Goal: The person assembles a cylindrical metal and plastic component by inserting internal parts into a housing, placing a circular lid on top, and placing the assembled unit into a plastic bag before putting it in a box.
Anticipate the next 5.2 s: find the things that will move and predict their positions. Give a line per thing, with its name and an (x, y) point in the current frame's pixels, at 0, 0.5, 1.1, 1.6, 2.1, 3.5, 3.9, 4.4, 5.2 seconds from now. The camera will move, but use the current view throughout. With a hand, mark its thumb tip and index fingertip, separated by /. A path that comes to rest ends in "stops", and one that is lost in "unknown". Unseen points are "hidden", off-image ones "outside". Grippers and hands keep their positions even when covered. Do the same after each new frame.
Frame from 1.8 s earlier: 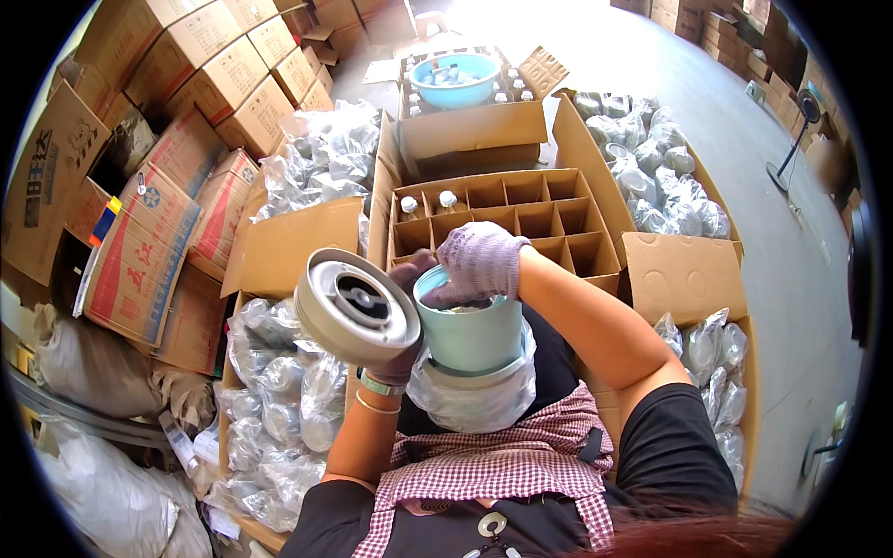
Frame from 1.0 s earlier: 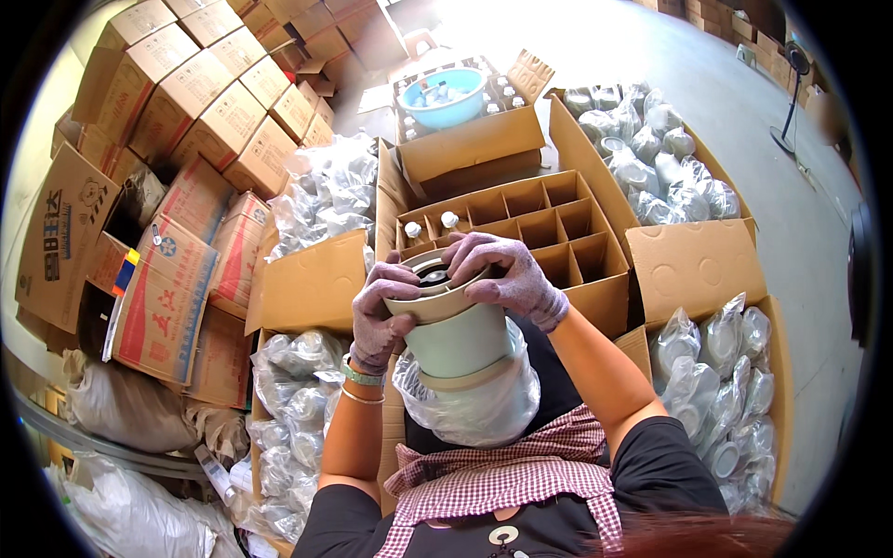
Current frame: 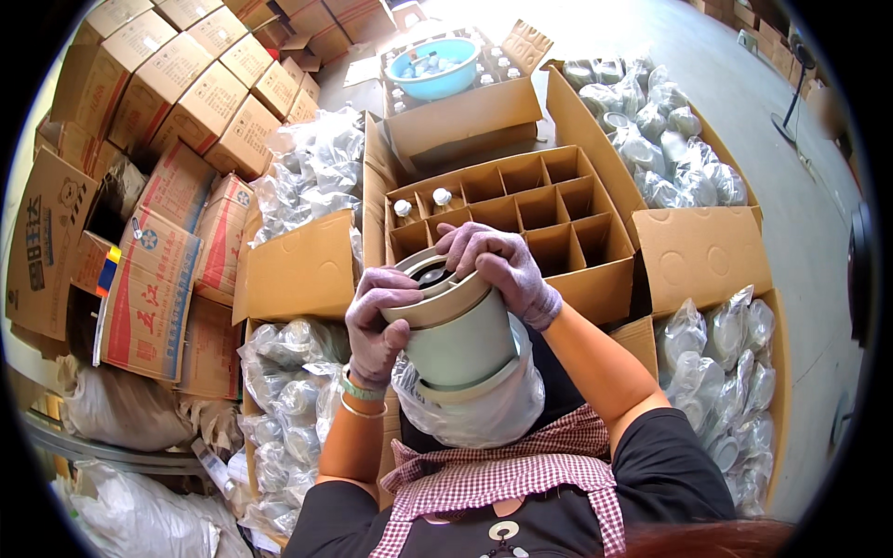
mint green thermos housing: (462, 352) (466, 348) (481, 353) (476, 343) (458, 341) (501, 477) (504, 417) (402, 500) (341, 342)
round beige base lid: (437, 283) (450, 274) (461, 280) (458, 272) (432, 271) (503, 482) (496, 342) (444, 315) (382, 281)
clear plastic bag: (472, 417) (472, 417) (488, 422) (480, 413) (468, 410) (451, 460) (500, 447) outside (345, 346)
left hand: (416, 327)/(417, 297) (370, 275)/(412, 276) (430, 293)/(425, 302) (406, 275)/(419, 269) (395, 265)/(404, 284) (457, 407)/(468, 373) (420, 415)/(422, 405) outside/(458, 555) (291, 369)/(306, 359)
right hand: (474, 258)/(464, 278) (496, 212)/(471, 235) (483, 231)/(466, 257) (478, 277)/(479, 257) (445, 289)/(463, 272) (531, 477)/(515, 435) (554, 332)/(536, 330) outside (345, 338)/(308, 266)

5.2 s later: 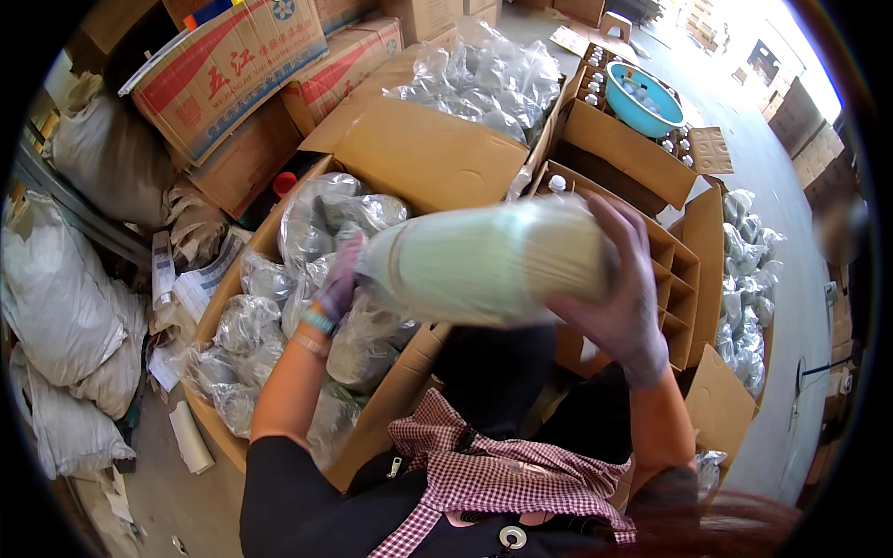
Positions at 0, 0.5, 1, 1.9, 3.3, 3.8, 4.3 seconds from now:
mint green thermos housing: (460, 265) (417, 266) (413, 262) hidden hidden hidden hidden
clear plastic bag: (460, 272) (417, 270) (413, 265) hidden hidden hidden hidden
mint green thermos housing: hidden hidden hidden hidden (604, 292) (553, 340) (578, 350)
round beige base lid: hidden hidden hidden hidden (712, 227) (610, 293) (659, 314)
clear plastic bag: hidden hidden hidden hidden (647, 332) (564, 411) (601, 434)
left hand: (356, 243)/(374, 243) (392, 270)/(396, 268) (399, 257)/(374, 256) (405, 232)/(395, 233) (566, 386)/(574, 290) (544, 423)/(540, 337) (594, 243)/(626, 257)
right hand: (555, 294)/(587, 205) (410, 254)/(411, 222) (408, 274)/(417, 236) (417, 265)/(424, 240) (637, 362)/(669, 281) (549, 442)/(598, 405) (602, 395)/(659, 345)

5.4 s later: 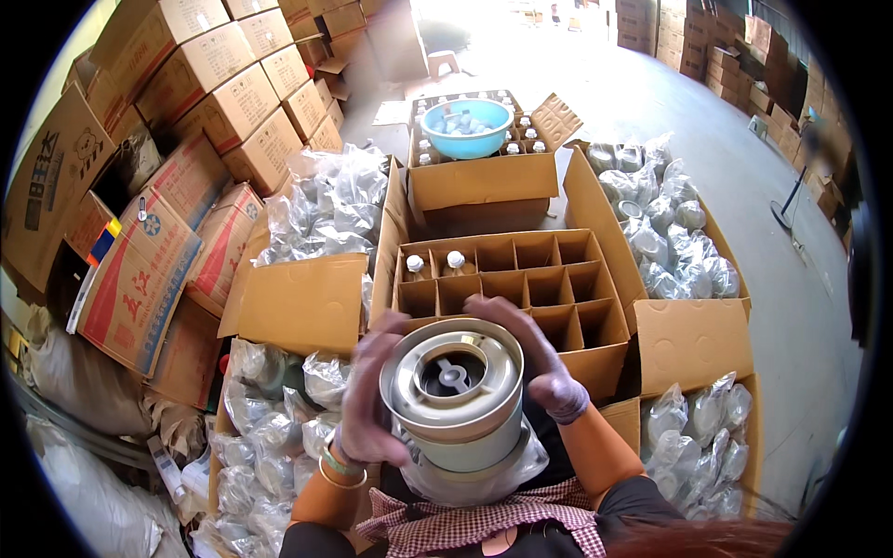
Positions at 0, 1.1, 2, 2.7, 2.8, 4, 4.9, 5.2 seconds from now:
mint green thermos housing: (467, 446) (459, 431) (459, 431) (459, 431) (459, 431) (459, 431) (465, 404) (468, 411)
round beige base lid: (452, 377) (419, 334) (410, 319) (415, 313) (425, 319) (299, 371) (341, 428) (341, 412)
silvery glass liner: (458, 265) (458, 265) (458, 265) (458, 265) (458, 265) (422, 199) (456, 361) (448, 369)
left hand: (437, 469)/(434, 361) (396, 322)/(424, 306) (431, 344)/(411, 310) (435, 329)/(407, 293) (454, 339)/(416, 292) (351, 327)/(355, 317) (371, 376)/(399, 338) (378, 387)/(411, 358)
right hand: (548, 372)/(486, 295) (416, 317)/(401, 310) (401, 322)/(395, 309) (406, 325)/(409, 310) (414, 326)/(414, 315) (432, 184)/(445, 169) (486, 357)/(448, 326) (428, 379)/(429, 346)

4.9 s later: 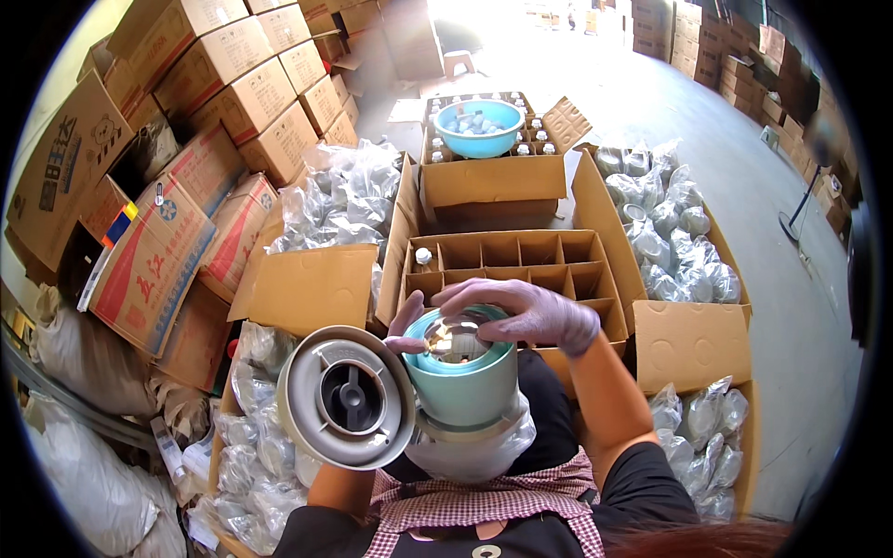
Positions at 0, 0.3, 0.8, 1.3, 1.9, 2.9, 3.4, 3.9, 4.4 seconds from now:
mint green thermos housing: (465, 384) (467, 392) (470, 414) (469, 413) (470, 403) (459, 412) (465, 400) (484, 409) (471, 396)
round beige base lid: (347, 396) (349, 384) (352, 386) (359, 391) (335, 314) (451, 352) (460, 339) (471, 336) (479, 336)
silvery glass liner: (456, 339) (450, 348) (453, 371) (455, 367) (466, 362) hidden hidden hidden hidden
left hand: (378, 349)/(406, 317) (384, 361)/(416, 337) (415, 379)/(433, 355) (421, 378)/(424, 362) (341, 332)/(353, 299) (410, 403)/(417, 360) (427, 376)/(434, 347) (514, 367)/(490, 341) (423, 313)/(443, 337)
right hand: (484, 337)/(452, 308) (431, 358)/(434, 328) (460, 396)/(463, 356) (449, 389)/(462, 360) (466, 309)/(464, 289) (483, 371)/(479, 351) (505, 323)/(491, 338) (493, 293)/(484, 322) (490, 351)/(493, 338)

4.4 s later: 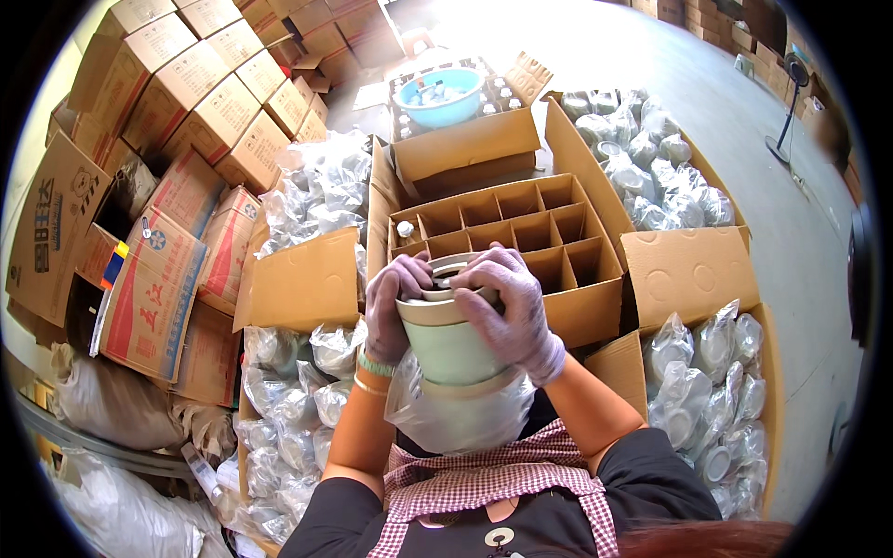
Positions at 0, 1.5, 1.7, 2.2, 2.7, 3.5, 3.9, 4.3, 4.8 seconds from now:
mint green thermos housing: (455, 352) (449, 356) (472, 393) (521, 421) (489, 421) (410, 432) (339, 373) (304, 353) (315, 367)
round beige base lid: (446, 286) (443, 291) (464, 325) (541, 356) (474, 360) (299, 477) (385, 338) hidden hidden
clear plastic bag: (460, 418) (453, 418) (473, 436) (507, 459) (473, 454) (406, 439) (333, 377) (300, 355) (315, 368)
left hand: (387, 273)/(414, 296) (397, 296)/(396, 304) (386, 292)/(423, 294) (465, 378)/(474, 370) (399, 419)/(399, 413) (294, 454)/(299, 453) (244, 396)/(272, 385) (311, 374)/(320, 379) (301, 349)/(299, 342)
right hand: (458, 298)/(459, 285) (455, 316)/(484, 299) (492, 339)/(497, 318) (530, 369)/(571, 353) (533, 336)/(521, 326) (517, 377)/(509, 335) (356, 345)/(371, 282) (271, 341)/(265, 315) (315, 382)/(297, 359)

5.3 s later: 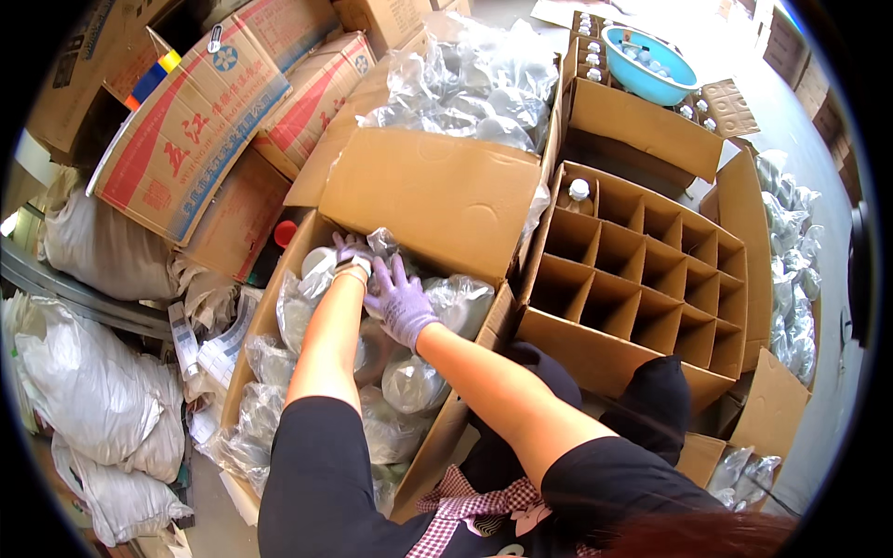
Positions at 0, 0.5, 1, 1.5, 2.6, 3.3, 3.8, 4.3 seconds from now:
mint green thermos housing: hidden (263, 266) (729, 387) (642, 411) (659, 505) (645, 476) (692, 497) (692, 497)
round beige base lid: hidden hidden (819, 266) (681, 344) (692, 433) (670, 397) (673, 265) (630, 276)
clear plastic bag: (380, 246) (269, 270) (734, 393) (629, 462) outside stops
left hand: (373, 253)/(367, 237) (185, 306)/(169, 271) (565, 419)/(534, 329) (597, 481)/(593, 418) (665, 543)/(706, 484) outside/(688, 532) (647, 263)/(651, 245) (642, 349)/(648, 305)
right hand: (388, 314)/(358, 291) (388, 321)/(376, 279) (705, 443)/(722, 363) (617, 488)/(660, 447) (728, 357)/(717, 326) (754, 383)/(708, 319) (651, 300)/(729, 222) (637, 256)/(597, 247)

